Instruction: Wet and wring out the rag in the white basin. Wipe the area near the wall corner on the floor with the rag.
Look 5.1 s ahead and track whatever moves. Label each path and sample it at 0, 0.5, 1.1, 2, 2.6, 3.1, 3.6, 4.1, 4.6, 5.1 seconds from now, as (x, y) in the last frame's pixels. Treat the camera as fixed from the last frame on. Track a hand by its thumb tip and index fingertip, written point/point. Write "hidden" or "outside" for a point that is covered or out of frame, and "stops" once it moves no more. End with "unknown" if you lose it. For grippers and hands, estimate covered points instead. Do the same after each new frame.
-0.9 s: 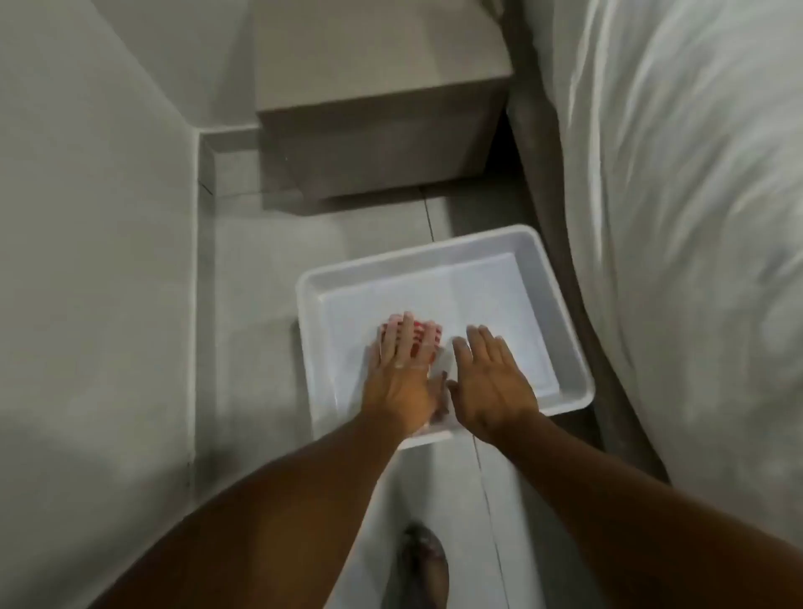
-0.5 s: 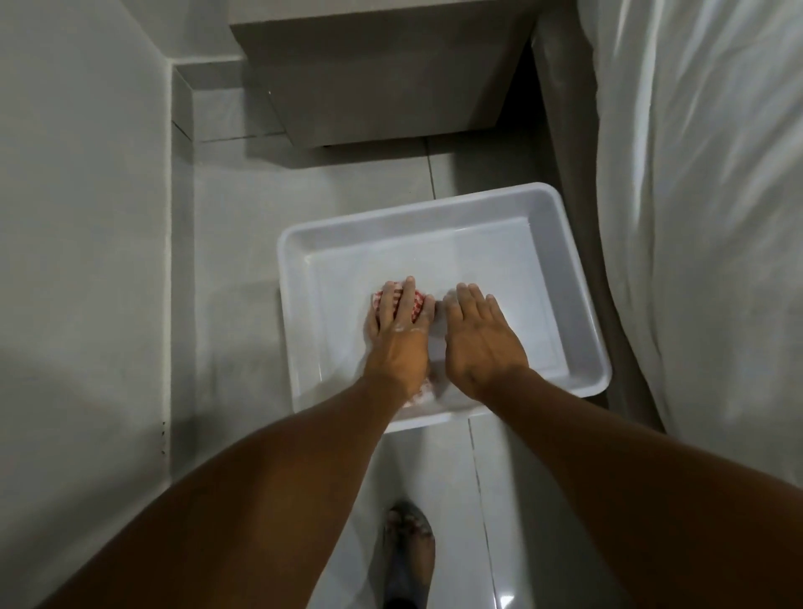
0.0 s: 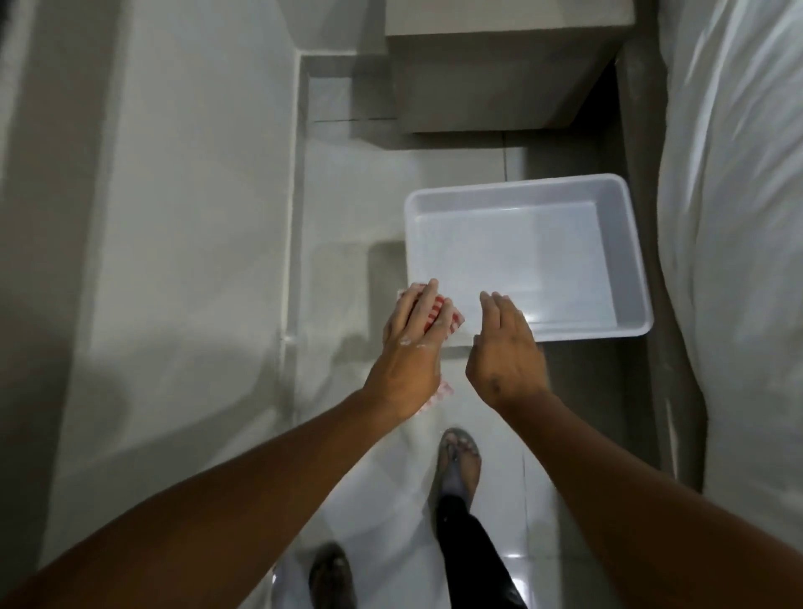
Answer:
red and white checkered rag: (429, 339) (300, 513) (305, 508) (309, 400) (314, 382) (306, 454) (309, 367) (308, 431) (328, 349) (304, 474)
left hand: (437, 358)/(450, 299) (294, 520)/(307, 475) (315, 524)/(309, 491) (308, 410)/(307, 385) (328, 401)/(323, 369) (320, 470)/(310, 436) (324, 385)/(315, 352) (328, 453)/(315, 413) (340, 373)/(335, 338) (320, 491)/(313, 460)
right hand: (483, 341)/(487, 296) (367, 473)/(378, 437) (391, 459)/(404, 430) (393, 459)/(402, 424) stops

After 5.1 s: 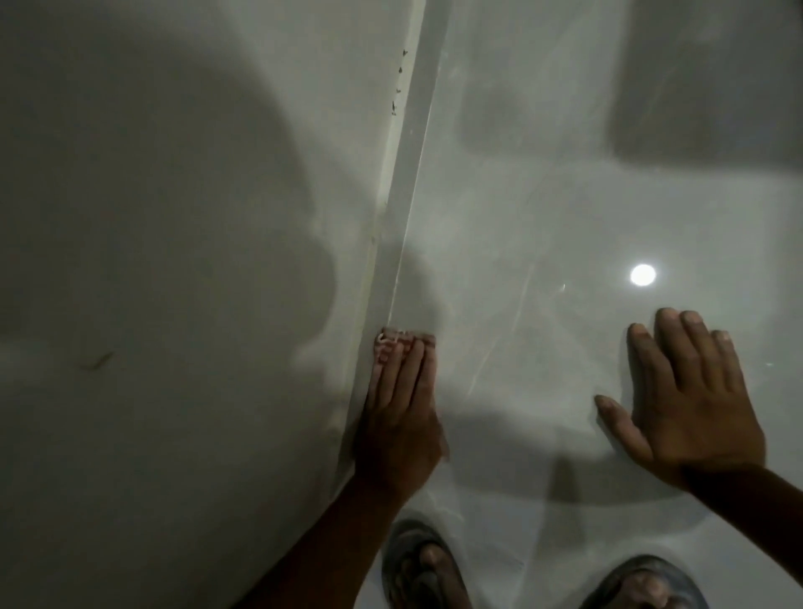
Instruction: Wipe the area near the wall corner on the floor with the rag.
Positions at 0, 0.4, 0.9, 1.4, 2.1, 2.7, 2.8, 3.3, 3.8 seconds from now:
red and white checkered rag: (405, 374) (468, 82) (408, 381) (497, 129) (425, 279) (396, 416) (401, 393) (443, 197) (700, 240)
left hand: (430, 414)/(427, 353) (501, 144)/(491, 39) (435, 423)/(428, 355) (493, 192)/(478, 159) (442, 314)/(442, 248) (405, 452)/(414, 395) (418, 436)/(418, 370) (458, 252)/(462, 169) (792, 384)/(734, 154)
right hand: (606, 394)/(649, 324) (607, 394)/(649, 324) (605, 397)/(644, 325) (607, 397)/(651, 326) (605, 396)/(648, 322) (608, 397)/(653, 327) (607, 397)/(651, 327) (607, 399)/(650, 325) outside

